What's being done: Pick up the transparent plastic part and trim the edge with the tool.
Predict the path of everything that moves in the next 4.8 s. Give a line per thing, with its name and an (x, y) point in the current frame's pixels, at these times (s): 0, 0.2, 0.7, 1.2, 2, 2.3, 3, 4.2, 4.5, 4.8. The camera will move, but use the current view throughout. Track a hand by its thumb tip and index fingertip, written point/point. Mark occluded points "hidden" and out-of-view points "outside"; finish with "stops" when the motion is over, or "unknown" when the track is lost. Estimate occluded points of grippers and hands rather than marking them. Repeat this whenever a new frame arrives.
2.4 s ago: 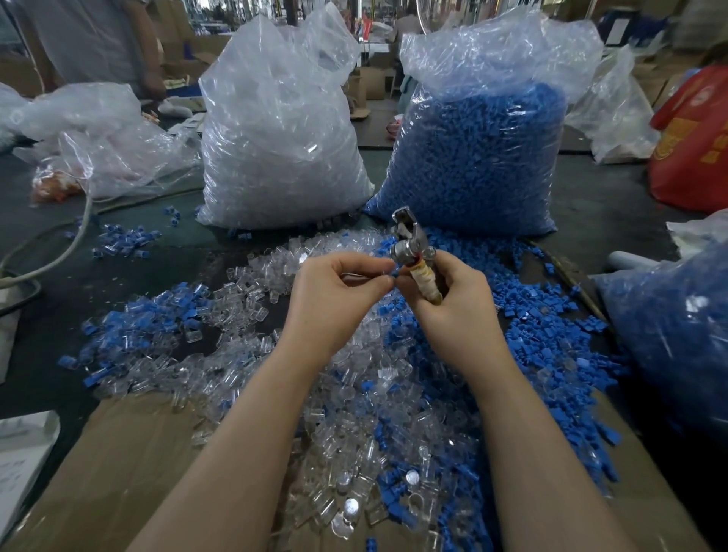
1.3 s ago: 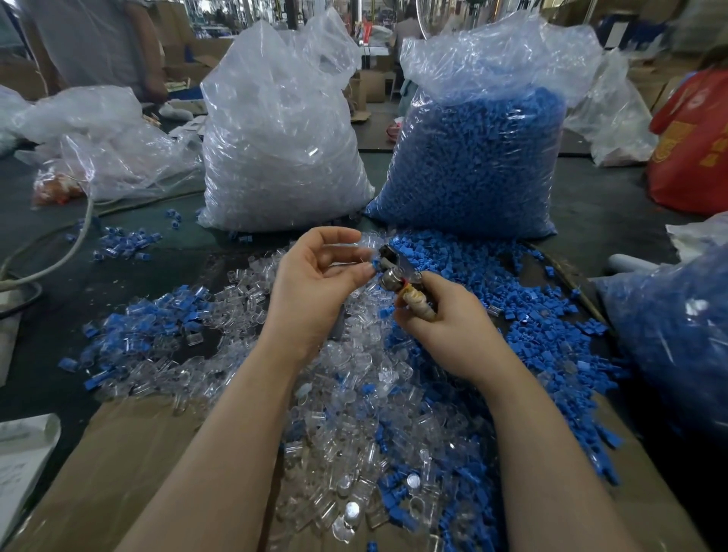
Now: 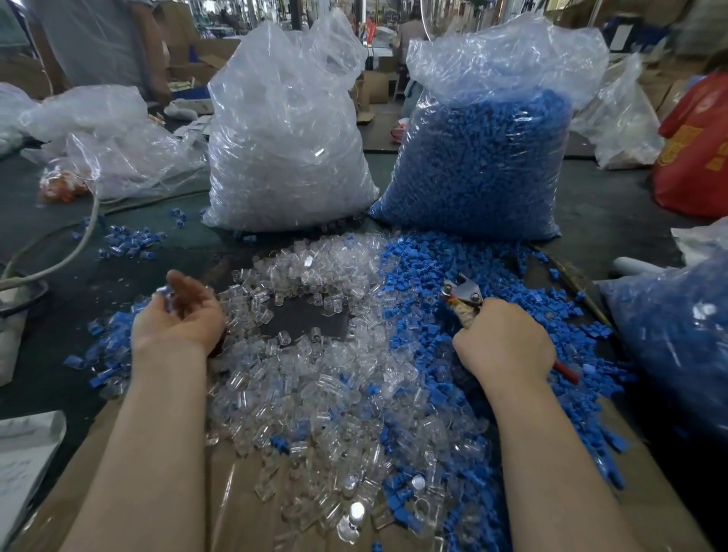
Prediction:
metal pliers with taped handles: (465, 305) (464, 304) (465, 305) (464, 299) (435, 257) (431, 255) (415, 271) (432, 257) (432, 262) (422, 263)
small clear plastic part with blue insert: hidden hidden hidden (367, 322) (376, 271) (381, 276) (389, 298) (392, 273) (388, 268) (396, 274)
left hand: (156, 288)/(174, 271) (201, 254)/(215, 251) (363, 320)/(370, 307) (369, 323)/(367, 318) (371, 281)/(380, 263) (384, 267)/(386, 280) (381, 312)/(392, 291) (390, 282)/(393, 264) (385, 277)/(384, 258) (396, 286)/(398, 270)
right hand: (467, 328)/(481, 326) (468, 329)/(481, 326) (470, 332)/(483, 330) (473, 324)/(484, 326) (410, 281)/(416, 273) (399, 282)/(409, 273) (396, 298)/(401, 284) (409, 275)/(416, 272) (411, 278)/(415, 279) (396, 280)/(403, 279)

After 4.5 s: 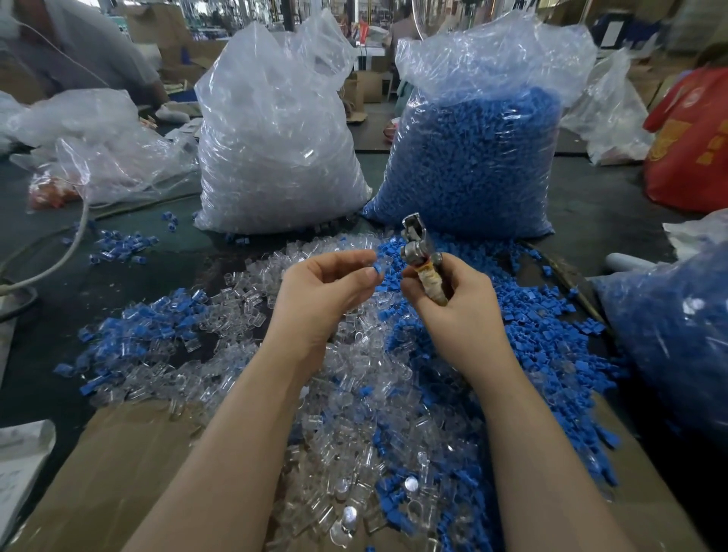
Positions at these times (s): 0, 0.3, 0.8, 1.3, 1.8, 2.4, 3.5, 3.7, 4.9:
metal pliers with taped handles: (423, 262) (413, 264) (417, 271) (406, 285) (404, 287) (438, 300) (447, 307) (445, 307) (443, 266)
small clear plastic part with blue insert: (379, 269) (387, 275) (375, 265) (374, 261) (374, 258) (183, 275) hidden hidden hidden
small clear plastic part with blue insert: hidden hidden hidden hidden hidden hidden (349, 327) (350, 308) (370, 280)
left hand: (376, 278)/(375, 259) (387, 286)/(388, 271) (377, 276)/(370, 254) (372, 273)/(366, 245) (375, 272)/(369, 244) (179, 264)/(189, 270) (351, 329)/(352, 322) (347, 307)/(346, 302) (369, 282)/(366, 269)
right hand: (402, 279)/(406, 279) (387, 281)/(394, 280) (397, 289)/(402, 289) (390, 306)/(400, 305) (406, 306)/(403, 300) (444, 314)/(454, 309) (455, 322)/(462, 317) (452, 323)/(460, 320) (414, 280)/(433, 278)

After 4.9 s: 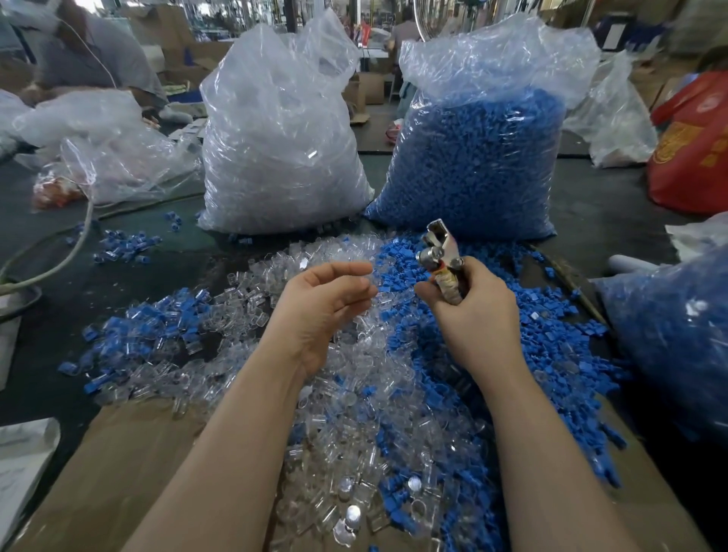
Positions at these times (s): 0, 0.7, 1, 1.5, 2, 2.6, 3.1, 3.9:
metal pliers with taped handles: (445, 266) (444, 256) (439, 259) (436, 258) (434, 258) (424, 262) (423, 261) (424, 276)
small clear plastic part with blue insert: (372, 280) (369, 280) (368, 279) (372, 278) (385, 290) (390, 288) (388, 279) (379, 269)
left hand: (371, 282)/(368, 269) (375, 290)/(359, 274) (375, 291)/(358, 272) (379, 295)/(367, 269) (389, 304)/(380, 272) (394, 298)/(390, 280) (393, 288)/(388, 273) (382, 278)/(373, 263)
right hand: (416, 281)/(435, 279) (414, 277)/(421, 270) (410, 279)/(419, 273) (407, 279)/(416, 272) (405, 281)/(414, 272) (399, 285)/(406, 275) (397, 282)/(406, 276) (406, 293)/(414, 290)

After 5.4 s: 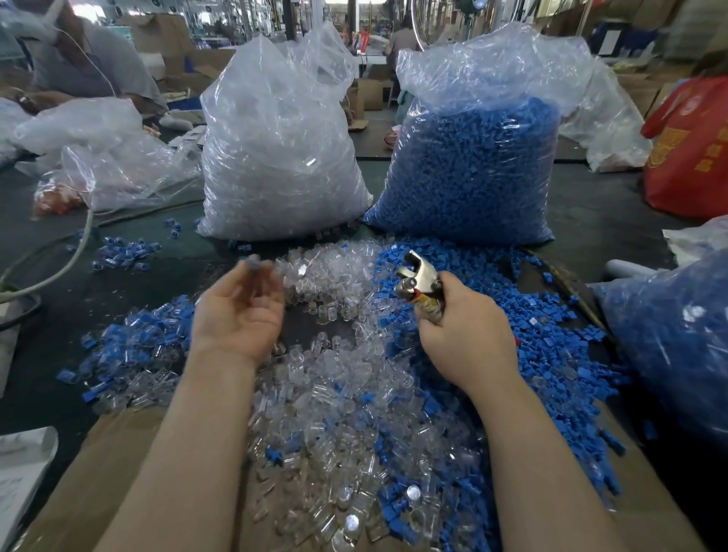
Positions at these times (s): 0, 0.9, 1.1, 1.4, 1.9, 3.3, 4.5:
metal pliers with taped handles: (424, 291) (444, 315) (442, 314) (443, 307) (439, 307) (445, 268) (428, 270)
small clear plastic part with blue insert: hidden hidden hidden hidden (367, 316) (375, 282) (387, 280)
left hand: (254, 262)/(258, 258) (366, 329)/(375, 315) (365, 334)/(374, 314) (364, 335)/(371, 329) (358, 313)/(368, 317) (374, 289)/(370, 276) (397, 292)/(391, 276)
right hand: (422, 308)/(430, 307) (449, 336)/(460, 332) (449, 332)/(458, 326) (442, 319)/(459, 320) (437, 323)/(449, 335) (411, 284)/(418, 281) (398, 284)/(402, 285)

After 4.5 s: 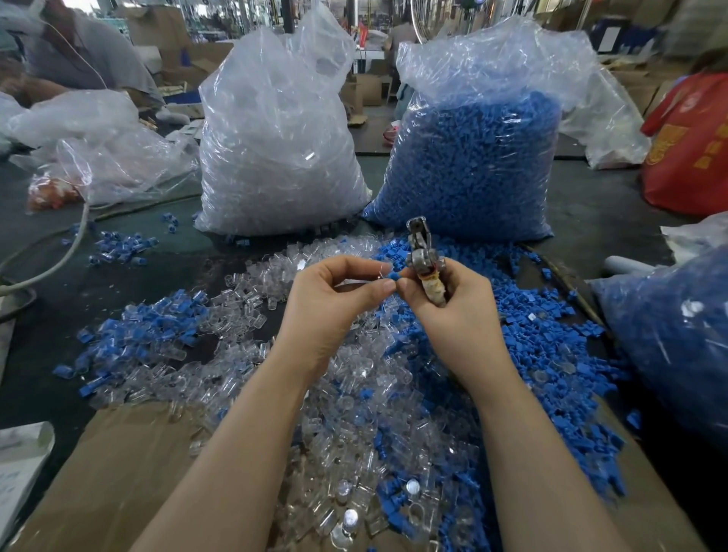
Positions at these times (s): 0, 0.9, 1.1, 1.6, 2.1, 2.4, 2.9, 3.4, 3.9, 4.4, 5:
metal pliers with taped handles: (427, 265) (412, 284) (416, 274) (418, 273) (410, 286) (410, 287) (410, 290) (412, 290) (408, 294) (405, 293) (423, 267)
small clear plastic part with blue insert: (386, 274) (371, 262) (377, 273) (386, 279) (379, 264) (380, 264) (379, 267) (320, 246) (165, 291) hidden hidden
left hand: (395, 287)/(389, 271) (377, 280)/(372, 265) (380, 283)/(373, 274) (389, 287)/(382, 280) (380, 279)/(371, 257) (379, 280)/(368, 255) (380, 282)/(369, 256) (323, 255)/(322, 239) (159, 290)/(169, 270) (414, 298)/(398, 286) (357, 282)/(339, 272)
right hand: (397, 279)/(400, 279) (391, 301)/(397, 298) (389, 286)/(397, 290) (389, 284)/(399, 290) (390, 302)/(401, 305) (390, 303)/(400, 304) (407, 306)/(403, 299) (401, 305)/(411, 304) (396, 312)/(409, 304) (411, 313)/(422, 308) (443, 302)/(459, 286)

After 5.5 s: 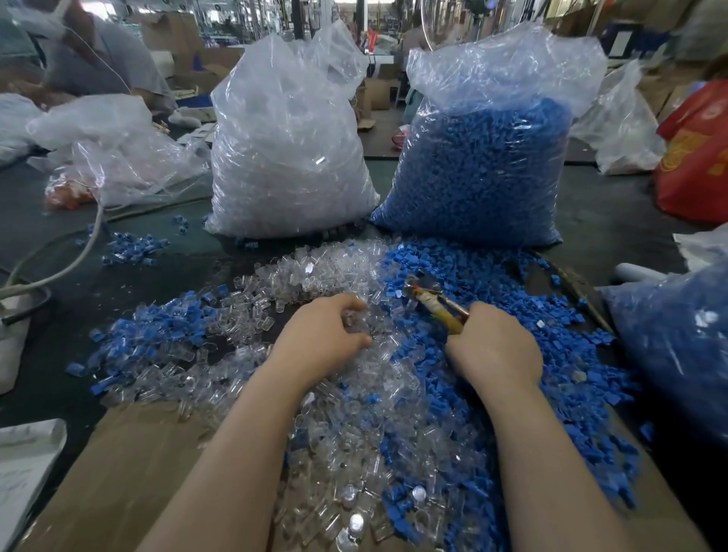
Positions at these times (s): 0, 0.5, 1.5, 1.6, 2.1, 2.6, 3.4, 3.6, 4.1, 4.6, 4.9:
metal pliers with taped handles: (436, 304) (429, 308) (411, 266) (417, 268) (434, 304) (434, 304) (461, 239) (457, 238) (424, 247) (420, 248) (414, 253)
small clear plastic part with blue insert: hidden (370, 317) (404, 298) (401, 294) (382, 278) (382, 284) (390, 286) stops
left hand: (373, 337)/(368, 304) (380, 323)/(370, 306) (405, 300)/(404, 291) (402, 301)/(401, 290) (381, 285)/(385, 267) (382, 296)/(385, 277) (388, 291)/(393, 280) (387, 285)/(394, 277) (388, 283)/(394, 276) (395, 293)/(397, 273) (390, 290)/(392, 272)
right hand: (457, 333)/(469, 329) (444, 332)/(456, 328) (406, 299)/(412, 308) (420, 299)/(427, 306) (455, 332)/(467, 337) (454, 333)/(465, 337) (416, 279)/(427, 278) (414, 279)/(419, 275) (401, 284)/(406, 286) (398, 285)/(403, 286) (397, 288)/(395, 288)

